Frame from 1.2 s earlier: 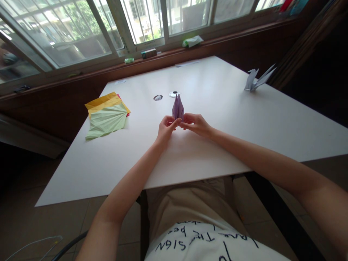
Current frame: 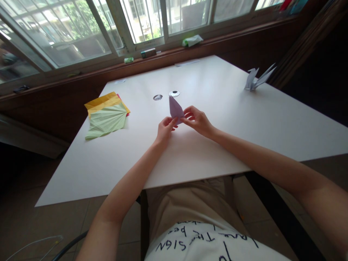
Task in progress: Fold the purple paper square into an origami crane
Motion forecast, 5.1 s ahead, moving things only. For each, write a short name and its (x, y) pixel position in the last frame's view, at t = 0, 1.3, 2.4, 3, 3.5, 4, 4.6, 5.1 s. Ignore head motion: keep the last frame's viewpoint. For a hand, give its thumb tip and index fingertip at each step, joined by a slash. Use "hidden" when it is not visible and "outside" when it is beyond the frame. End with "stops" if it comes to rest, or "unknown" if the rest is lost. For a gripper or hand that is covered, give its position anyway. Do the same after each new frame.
purple folded origami paper: (176, 109) (179, 119) (179, 125) (176, 115) (176, 113) (178, 115) (178, 118) (179, 118)
left hand: (178, 118)/(176, 122) (181, 120)/(180, 121) (179, 118)/(177, 121) (179, 119)/(179, 120) (180, 120)/(176, 116) (174, 115)/(176, 114) (174, 115)/(173, 117) (173, 118)/(173, 118)
right hand: (180, 119)/(183, 115) (180, 120)/(180, 115) (180, 119)/(182, 122) (182, 116)/(185, 111) (182, 116)/(183, 115) stops

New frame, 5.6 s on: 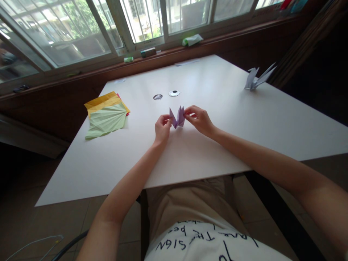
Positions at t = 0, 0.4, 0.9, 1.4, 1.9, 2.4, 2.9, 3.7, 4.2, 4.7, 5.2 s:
right hand: (182, 114)/(183, 116) (181, 116)/(182, 118) (181, 116)/(182, 114) (182, 117)/(182, 119) (183, 116)/(183, 118) (183, 116)/(182, 117) (180, 117)/(181, 117) (182, 118)/(183, 118) (181, 116)/(182, 117) (180, 121)/(183, 122) (181, 121)/(184, 123)

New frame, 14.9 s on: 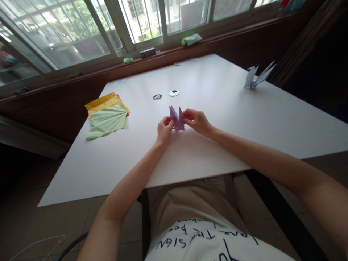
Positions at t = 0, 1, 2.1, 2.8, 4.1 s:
right hand: (181, 119)/(181, 119) (182, 121)/(181, 123) (182, 122)/(182, 124) (182, 123)/(184, 125) (181, 117)/(182, 119)

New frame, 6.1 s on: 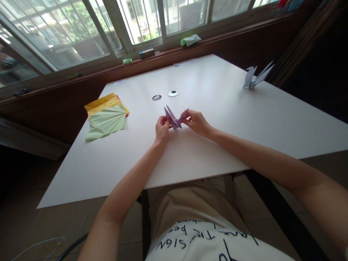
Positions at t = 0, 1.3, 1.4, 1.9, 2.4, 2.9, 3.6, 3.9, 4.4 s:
left hand: (172, 118)/(171, 119) (174, 118)/(174, 118) (173, 118)/(174, 118) (173, 117)/(174, 118) (178, 116)/(177, 118) (179, 118)/(179, 118) (182, 119)/(179, 116) (178, 117)/(178, 118) (184, 124)/(180, 118)

